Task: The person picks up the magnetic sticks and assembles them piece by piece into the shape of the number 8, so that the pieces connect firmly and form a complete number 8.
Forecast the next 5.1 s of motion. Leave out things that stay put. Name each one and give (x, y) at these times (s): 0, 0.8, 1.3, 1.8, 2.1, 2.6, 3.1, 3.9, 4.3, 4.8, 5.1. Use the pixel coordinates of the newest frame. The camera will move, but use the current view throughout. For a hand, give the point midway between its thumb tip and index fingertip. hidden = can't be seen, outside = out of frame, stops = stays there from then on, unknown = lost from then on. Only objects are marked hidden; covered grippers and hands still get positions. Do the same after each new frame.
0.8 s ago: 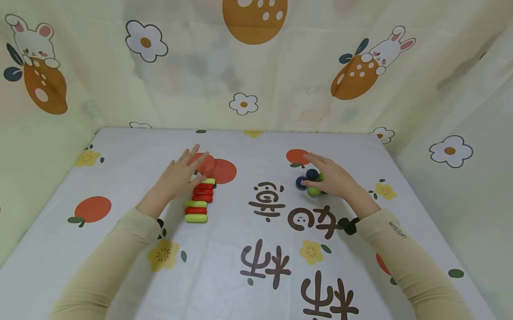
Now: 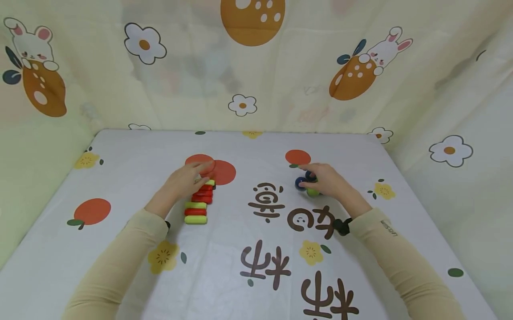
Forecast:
lime green magnetic stick: (208, 182) (208, 183) (209, 183) (216, 180) (223, 179) (229, 180) (240, 179) (248, 177) stops
dark blue magnetic ball: (301, 183) (301, 183) (299, 183) (292, 181) (289, 180) (283, 179) (275, 178) (260, 177) stops
left hand: (220, 172) (216, 180) (218, 181) (225, 179) (232, 177) (237, 179) (247, 177) (254, 175) stops
right hand: (307, 176) (305, 181) (304, 182) (298, 180) (295, 179) (289, 178) (282, 177) (269, 175) stops

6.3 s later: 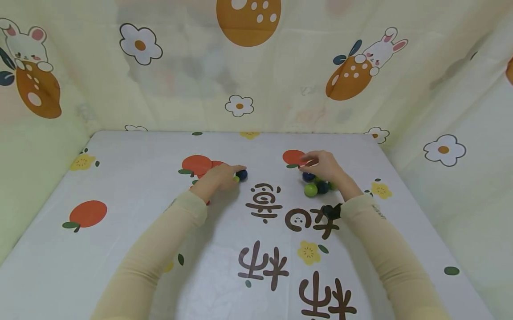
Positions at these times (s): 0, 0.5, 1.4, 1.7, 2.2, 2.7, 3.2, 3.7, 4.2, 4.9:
lime green magnetic stick: (236, 180) (235, 184) (241, 187) (242, 188) (247, 184) (251, 179) stops
dark blue magnetic ball: (309, 176) (309, 176) (308, 176) (308, 176) (304, 175) (293, 174) (283, 174) (270, 176) (265, 176) hidden
right hand: (307, 164) (313, 166) (313, 171) (312, 173) (309, 173) (299, 171) (290, 172) (279, 173) (274, 174) unknown

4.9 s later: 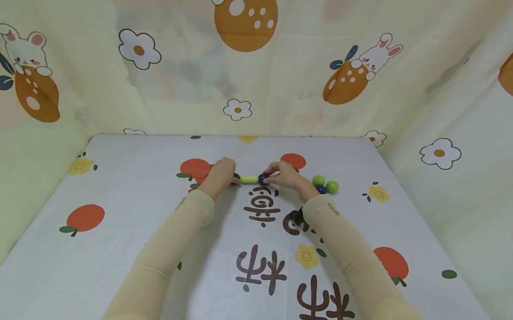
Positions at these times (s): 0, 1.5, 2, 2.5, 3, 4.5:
red magnetic stick: hidden (200, 192) (200, 192) (201, 192) (203, 190) (226, 188)
left hand: (244, 178) (222, 178) (206, 189) (209, 191) (211, 188) (235, 189)

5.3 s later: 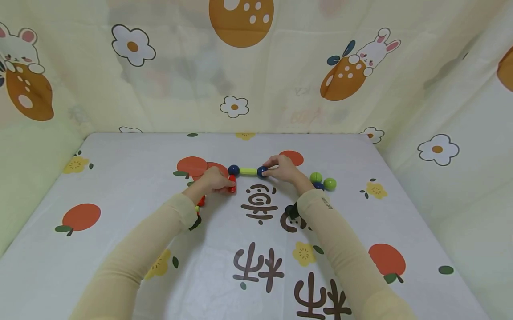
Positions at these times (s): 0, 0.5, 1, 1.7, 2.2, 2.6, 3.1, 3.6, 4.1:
left hand: (240, 185) (242, 184) (242, 179) (242, 169) stops
right hand: (271, 170) (271, 170) (272, 170) (272, 170) (271, 170) (271, 169) (272, 169) (278, 168) (291, 172)

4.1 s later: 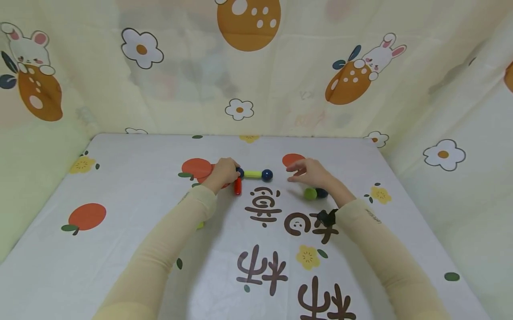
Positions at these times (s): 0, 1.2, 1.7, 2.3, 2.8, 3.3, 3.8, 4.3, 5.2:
lime green magnetic ball: (309, 194) (305, 194) (292, 196) (272, 199) (256, 201) (242, 199) (240, 199) stops
right hand: (296, 174) (311, 193) (301, 194) (281, 197) (266, 198) (253, 197) (250, 197) (247, 197) (265, 179)

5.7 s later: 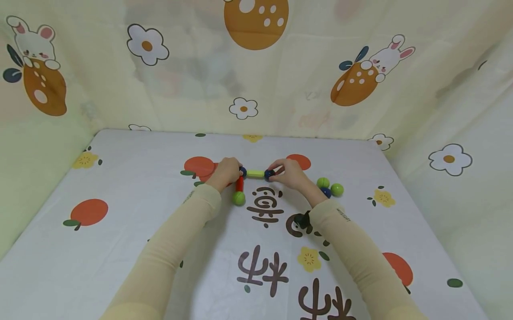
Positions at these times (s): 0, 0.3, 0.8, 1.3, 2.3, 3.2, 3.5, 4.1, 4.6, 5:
red magnetic stick: hidden hidden hidden hidden (203, 197) (204, 196) (209, 191) (228, 187) (253, 193) (257, 198)
left hand: (251, 170) (251, 170) (251, 170) (252, 170) (223, 187) (211, 194) (215, 190) (233, 186) (259, 194) (262, 198)

